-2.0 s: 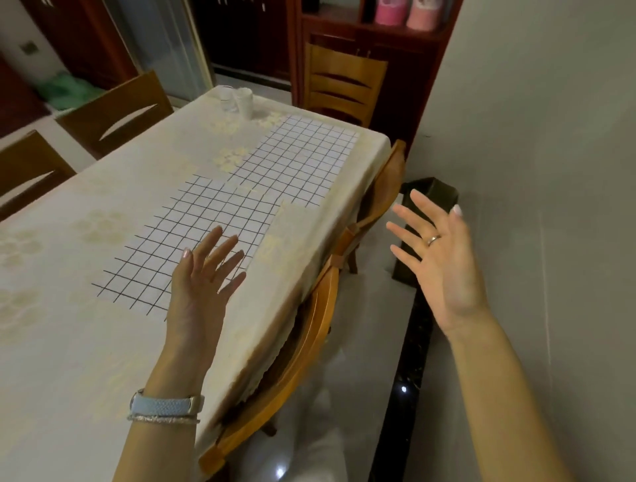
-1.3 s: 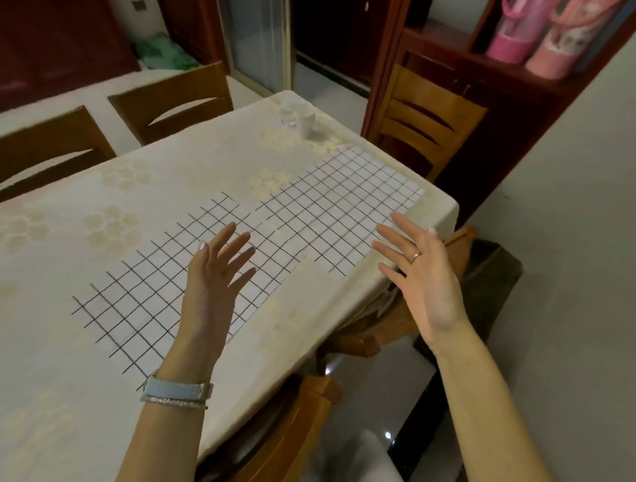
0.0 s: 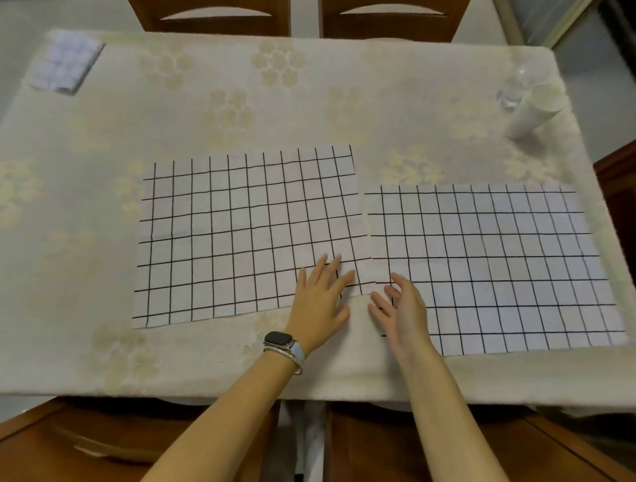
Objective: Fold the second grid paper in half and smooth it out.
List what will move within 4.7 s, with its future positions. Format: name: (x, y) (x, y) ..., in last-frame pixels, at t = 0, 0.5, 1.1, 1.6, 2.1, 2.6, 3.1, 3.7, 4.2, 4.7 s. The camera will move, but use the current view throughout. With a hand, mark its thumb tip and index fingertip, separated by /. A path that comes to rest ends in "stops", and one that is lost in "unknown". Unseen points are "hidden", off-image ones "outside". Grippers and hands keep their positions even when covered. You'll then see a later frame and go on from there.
white grid paper: (250, 232) (251, 232) (292, 254) (269, 245) (255, 256) (257, 254) (256, 253) (251, 254) (250, 259) (250, 259)
left hand: (344, 308)/(350, 275) (347, 283)/(351, 260) (375, 282)/(391, 250) (263, 250)/(268, 238) (204, 287)/(204, 273) (185, 294)/(184, 291) (183, 291)/(180, 293) (180, 297)/(176, 297) (245, 275)/(249, 253) (262, 289)/(261, 259)
right hand: (396, 278)/(389, 275) (371, 262)/(362, 264) (413, 228)/(381, 221) (283, 237)/(266, 223) (194, 260)/(192, 250) (220, 293)/(223, 259) (221, 297)/(222, 258) (221, 302)/(218, 261) (272, 267)/(278, 242) (293, 281)/(299, 249)

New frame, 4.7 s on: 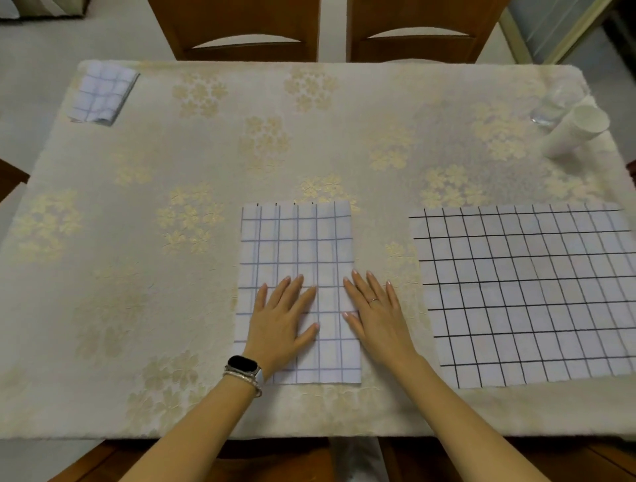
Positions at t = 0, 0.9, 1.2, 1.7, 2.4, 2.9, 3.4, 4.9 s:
white grid paper: (297, 286) (297, 286) (297, 286) (297, 286) (296, 289) (303, 292) (311, 316) (304, 283)
left hand: (314, 321)/(309, 288) (359, 238)/(354, 208) (358, 238)/(360, 210) (332, 370)/(338, 337) (347, 390)/(342, 349) (282, 387)/(297, 360) (287, 414)/(303, 388) (253, 298)/(249, 311)
right hand: (346, 311)/(348, 278) (346, 347)/(351, 304) (349, 369)/(355, 317) (370, 353)/(372, 330) (352, 360)/(366, 331) (389, 349)/(382, 328) (382, 359)/(348, 344) (355, 272)/(365, 281)

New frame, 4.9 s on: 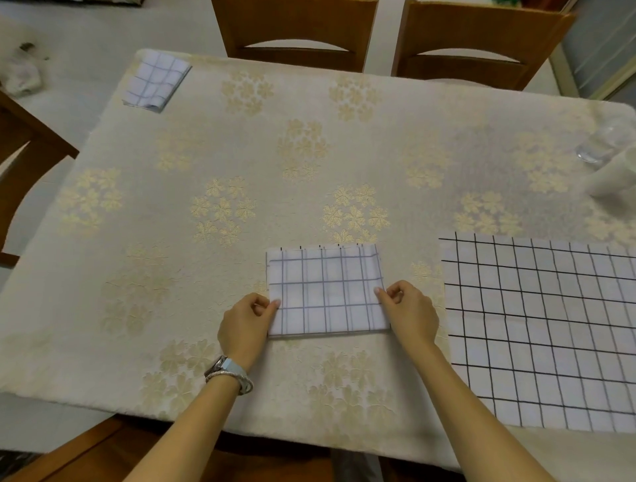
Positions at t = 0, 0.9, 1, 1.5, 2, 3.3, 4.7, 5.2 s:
white grid paper: (326, 290) (324, 288) (324, 288) (324, 288) (326, 289) (332, 302) (346, 321) (342, 312)
left hand: (276, 298)/(270, 310) (341, 317)/(327, 278) (341, 318)/(327, 278) (344, 320)/(325, 275) (347, 322)/(328, 277) (355, 364)/(370, 319) (310, 369)/(313, 363) (300, 324)/(300, 333)
right hand: (380, 287)/(388, 297) (367, 288)/(370, 269) (350, 292)/(353, 266) (345, 289)/(363, 251) (380, 285)/(391, 261) (388, 335)/(387, 328) (399, 351)/(393, 340) (380, 301)/(391, 310)

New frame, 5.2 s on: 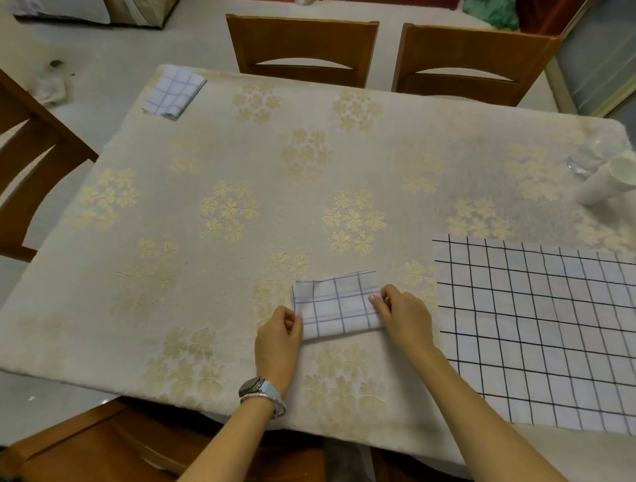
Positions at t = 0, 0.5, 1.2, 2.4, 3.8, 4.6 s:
white grid paper: (338, 305) (335, 304) (334, 304) (343, 314) (370, 346) (341, 391)
left hand: (297, 315)/(297, 323) (314, 321)/(314, 298) (332, 327)/(314, 290) (330, 290)/(316, 280) (354, 322)/(356, 330) (298, 374)/(310, 375)
right hand: (374, 296)/(385, 305) (370, 293)/(383, 304) (329, 314)/(327, 284) (388, 337)/(394, 328) (384, 323)/(384, 314) (379, 353)/(364, 351)

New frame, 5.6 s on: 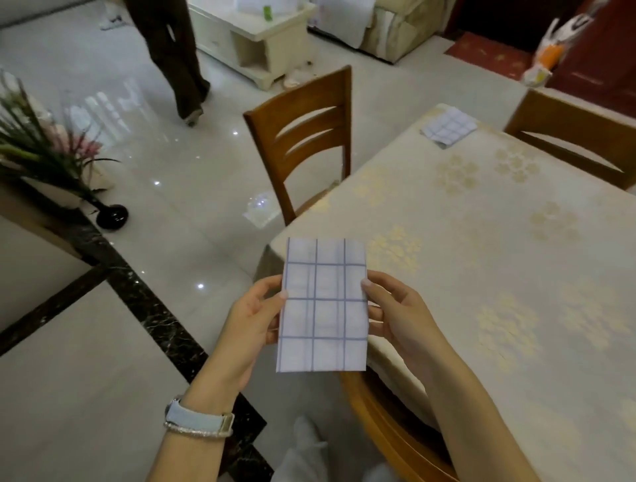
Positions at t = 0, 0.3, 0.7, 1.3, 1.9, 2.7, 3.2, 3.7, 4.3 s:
white grid paper: (324, 304) (244, 285) (184, 249) (150, 137) (181, 56) (299, 19) (380, 3) (445, 7) (509, 45)
left hand: (288, 290)/(295, 278) (196, 277)/(205, 263) (134, 239)/(142, 229) (104, 111)/(114, 107) (149, 22)/(158, 18) outside outside outside (525, 14)/(530, 19)
right hand: (365, 278)/(352, 274) (270, 252)/(259, 251) (200, 214)/(191, 214) (161, 108)/(159, 111) (186, 34)/(188, 35) outside outside outside (508, 28)/(514, 32)

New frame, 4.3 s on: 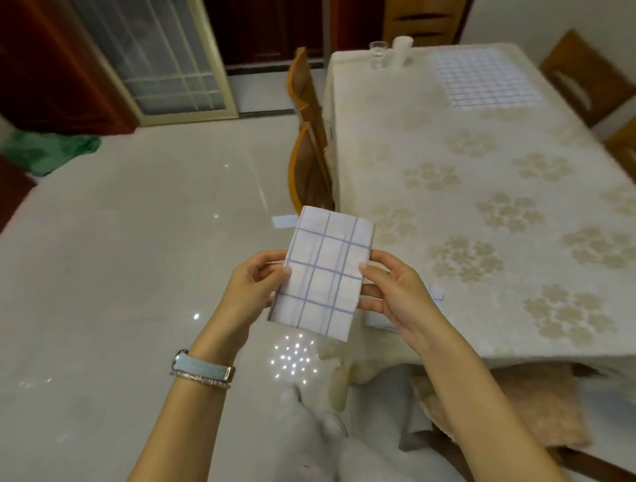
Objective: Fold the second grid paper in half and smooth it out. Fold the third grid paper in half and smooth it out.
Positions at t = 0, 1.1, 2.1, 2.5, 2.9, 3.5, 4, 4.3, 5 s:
white grid paper: (323, 273) (401, 258) (386, 254) (386, 254) (386, 254) (386, 254) hidden hidden hidden
left hand: (287, 266)/(292, 254) (390, 227)/(402, 233) (406, 170)/(418, 174) (438, 151)/(472, 161) (572, 269)/(629, 289) outside outside outside outside
right hand: (361, 266)/(354, 256) (431, 265)/(436, 266) (496, 251)/(485, 241) outside/(627, 323) outside unknown

